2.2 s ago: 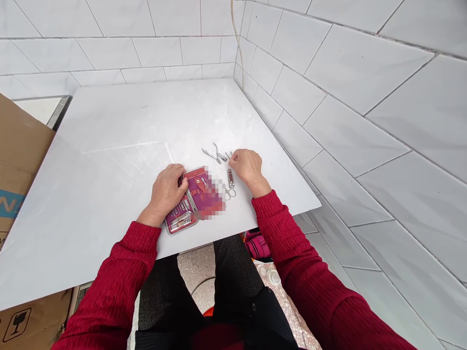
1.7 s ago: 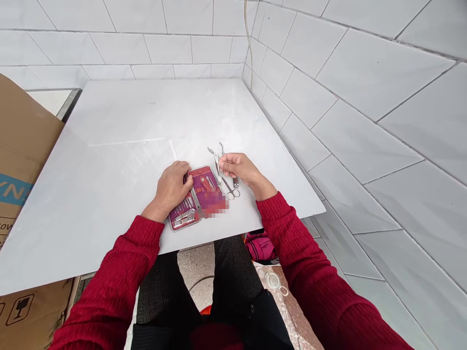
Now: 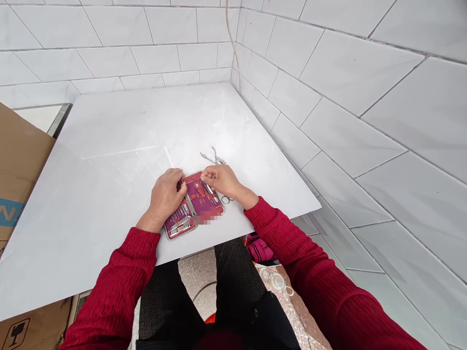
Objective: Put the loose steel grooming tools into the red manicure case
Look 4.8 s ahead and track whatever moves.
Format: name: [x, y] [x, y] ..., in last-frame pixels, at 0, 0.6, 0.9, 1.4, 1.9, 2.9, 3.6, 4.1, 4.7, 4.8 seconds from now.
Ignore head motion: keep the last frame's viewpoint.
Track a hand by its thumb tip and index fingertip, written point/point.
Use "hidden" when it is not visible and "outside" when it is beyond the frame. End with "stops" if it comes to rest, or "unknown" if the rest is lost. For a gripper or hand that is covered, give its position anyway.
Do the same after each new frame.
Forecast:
slim steel grooming tool: [221, 160] [221, 160] [221, 159] [215, 158] [211, 156] [201, 180] [205, 185] hidden hidden hidden
left hand: [185, 182]/[189, 182] [185, 182]/[188, 182] [185, 182]/[188, 183] [184, 183]/[188, 183] [186, 182]/[192, 177] [197, 185]/[199, 186] [194, 182]/[199, 183] [185, 179]/[185, 180] [189, 182]/[191, 182] [188, 183]/[191, 182]
right hand: [202, 179]/[202, 184] [225, 154]/[223, 155] [226, 158]/[224, 161] [213, 156]/[217, 159] [214, 155]/[213, 159] [196, 169]/[189, 157] [198, 175]/[192, 173] [217, 160]/[218, 162] [216, 166]/[214, 169] [215, 168]/[212, 170]

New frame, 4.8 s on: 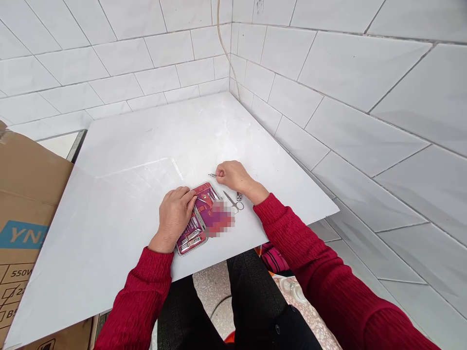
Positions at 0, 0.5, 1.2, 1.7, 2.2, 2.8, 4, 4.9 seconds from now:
red manicure case: [201, 218] [201, 216] [201, 217] [202, 217] [201, 217] [200, 217] [189, 216] [187, 216]
steel cuticle nippers: [214, 175] [209, 181] [203, 190] [202, 198] [204, 199] [202, 199] [202, 199] hidden
large steel nail clipper: [239, 196] [239, 196] [239, 196] [239, 196] [239, 196] [239, 190] [207, 217] [197, 209]
left hand: [196, 196]/[198, 194] [195, 198]/[200, 197] [194, 198]/[200, 195] [194, 198]/[198, 196] [194, 199]/[198, 196] [193, 197]/[197, 195] [190, 235]/[199, 225] [190, 235]/[199, 231]
right hand: [221, 178]/[218, 180] [217, 182]/[215, 185] [211, 186]/[211, 187] [203, 189]/[205, 190] [201, 189]/[203, 194] [239, 189]/[247, 195] [211, 226]/[214, 221] [202, 211]/[204, 210]

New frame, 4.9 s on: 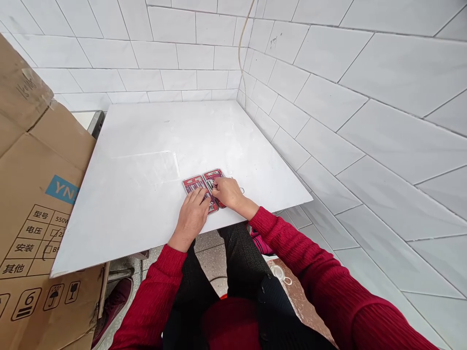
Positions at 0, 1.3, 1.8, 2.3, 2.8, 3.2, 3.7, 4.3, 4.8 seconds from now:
red manicure case: [204, 190] [206, 188] [205, 189] [207, 189] [212, 188] [213, 188] [214, 190] [212, 190] [210, 191]
small steel scissors: [242, 191] [242, 191] [242, 191] [242, 191] [240, 186] [239, 185] [240, 186] [233, 194] [230, 194]
left hand: [207, 203]/[212, 202] [212, 200]/[215, 196] [209, 199]/[211, 195] [210, 199]/[213, 196] [218, 211]/[221, 206] [220, 211]/[223, 206] [214, 211]/[217, 204] [200, 212]/[199, 205] [199, 212]/[199, 207]
right hand: [215, 188]/[215, 189] [221, 197]/[223, 195] [215, 189]/[215, 189] [215, 186]/[211, 187] [242, 189]/[242, 191] [240, 190]/[240, 186] [243, 191]/[243, 188] [236, 203]/[236, 198] [231, 207]/[232, 198]

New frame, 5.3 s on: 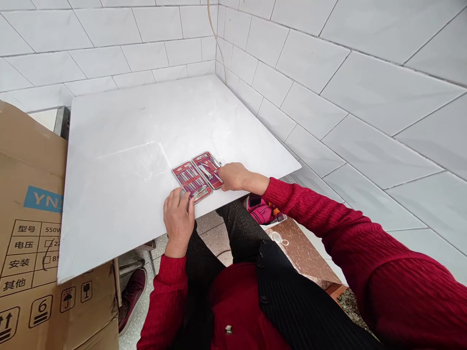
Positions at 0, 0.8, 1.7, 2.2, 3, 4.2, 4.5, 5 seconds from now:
pair of small steel nail clippers: [201, 193] [201, 193] [201, 193] [201, 193] [201, 193] [201, 194] [207, 191] [173, 191]
left hand: [192, 199]/[191, 194] [192, 199]/[191, 192] [194, 197]/[191, 191] [196, 198]/[192, 193] [200, 202]/[193, 196] stops
right hand: [223, 190]/[221, 181] [218, 180]/[221, 180] [239, 184]/[227, 182] [225, 189]/[216, 188] [228, 188]/[220, 188] [208, 195]/[206, 190] [215, 191]/[216, 188] [181, 191]/[184, 187]

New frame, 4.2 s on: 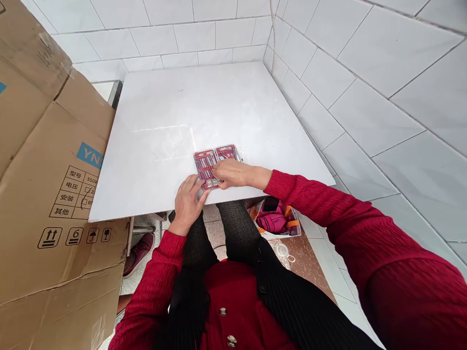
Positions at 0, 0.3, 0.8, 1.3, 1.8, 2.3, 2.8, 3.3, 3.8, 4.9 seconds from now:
red manicure case: [217, 165] [216, 166] [218, 168] [214, 170] [214, 171] [213, 172] [213, 171] [214, 171] [215, 169] [212, 173]
pair of small steel nail clippers: [213, 182] [219, 181] [188, 172] [176, 178] stops
thin steel manicure pick: [200, 166] [200, 166] [199, 165] [197, 164] [197, 165] [195, 167] [195, 166] [193, 164] [187, 168] [173, 177]
right hand: [220, 185]/[219, 180] [227, 183]/[229, 180] [195, 174]/[199, 171] [200, 160]/[202, 160] [200, 164]/[201, 157] [199, 165]/[199, 164] [197, 159]/[199, 161] [197, 153]/[200, 159] unknown

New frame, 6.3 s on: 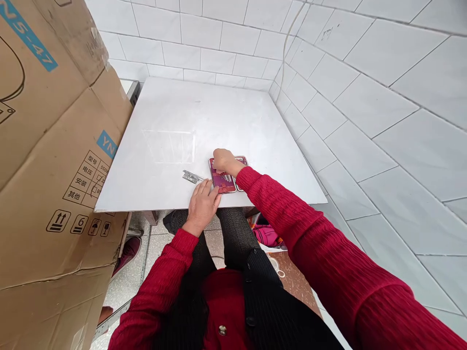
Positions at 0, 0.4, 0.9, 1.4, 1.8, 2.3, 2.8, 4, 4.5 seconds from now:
thin steel manicure pick: [215, 166] [217, 166] [199, 164] [198, 173] stops
thin steel manicure pick: hidden hidden [222, 173] [223, 170] [222, 169] [221, 168] [214, 159] [195, 172] [195, 172]
right hand: [218, 172]/[216, 167] [214, 166]/[214, 170] [200, 164]/[201, 166] [221, 163]/[223, 168] [226, 170]/[223, 167] [223, 172]/[222, 173] [210, 155]/[210, 159] [225, 168]/[226, 166] [226, 171]/[225, 174]

